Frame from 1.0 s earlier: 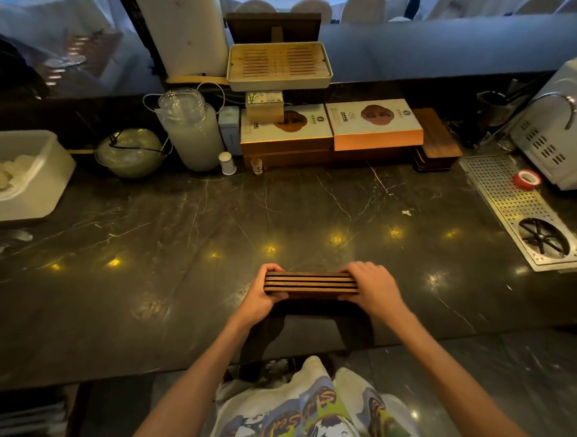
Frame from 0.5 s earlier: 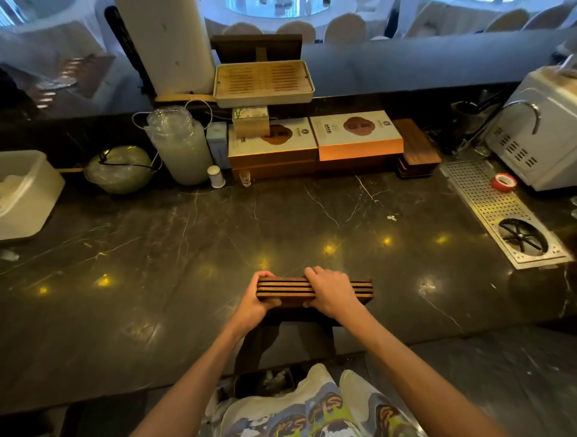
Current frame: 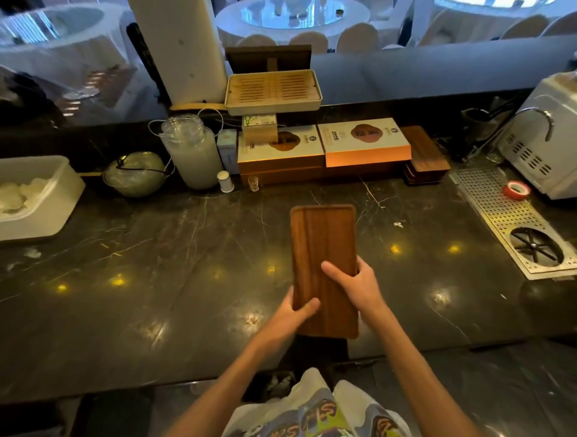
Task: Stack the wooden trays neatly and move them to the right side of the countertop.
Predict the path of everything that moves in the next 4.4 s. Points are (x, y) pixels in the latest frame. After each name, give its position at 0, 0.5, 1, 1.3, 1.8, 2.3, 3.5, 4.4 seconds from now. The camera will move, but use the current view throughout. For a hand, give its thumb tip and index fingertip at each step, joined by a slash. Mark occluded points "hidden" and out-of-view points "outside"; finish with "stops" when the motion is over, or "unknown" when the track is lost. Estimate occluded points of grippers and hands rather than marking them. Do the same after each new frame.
stack of wooden trays: (325, 270) (340, 257) (375, 313) (478, 352) (548, 250) (510, 198) (425, 140) (421, 142)
left hand: (322, 299)/(306, 279) (345, 288)/(314, 270) (382, 347)/(343, 321) (503, 400)/(443, 358) (565, 273)/(510, 262) (516, 205)/(483, 214) (414, 152)/(424, 157) (414, 162)/(426, 159)
right hand: (323, 266)/(334, 252) (348, 196)/(356, 191) (389, 351)/(386, 328) (503, 394)/(506, 351) outside/(576, 242) (525, 210)/(527, 195) (429, 145)/(429, 150) (429, 142)/(425, 149)

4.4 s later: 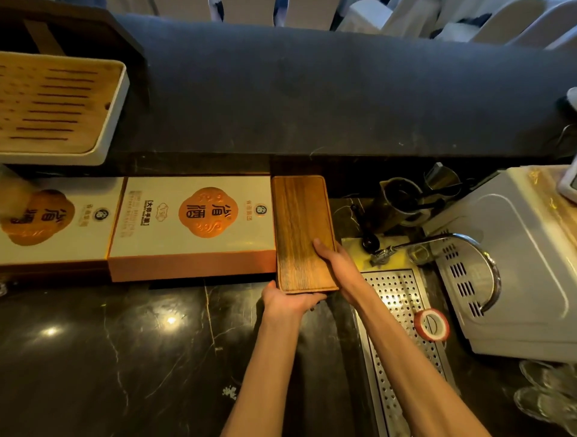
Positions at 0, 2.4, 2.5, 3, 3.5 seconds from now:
left hand: (280, 277)/(307, 266) (280, 275)/(281, 282) (266, 279)/(286, 300) (279, 275)/(295, 300) (282, 273)/(272, 283)
right hand: (312, 241)/(314, 238) (331, 235)/(324, 252) (331, 234)/(324, 249) (312, 193)/(311, 205) (319, 233)/(312, 235)

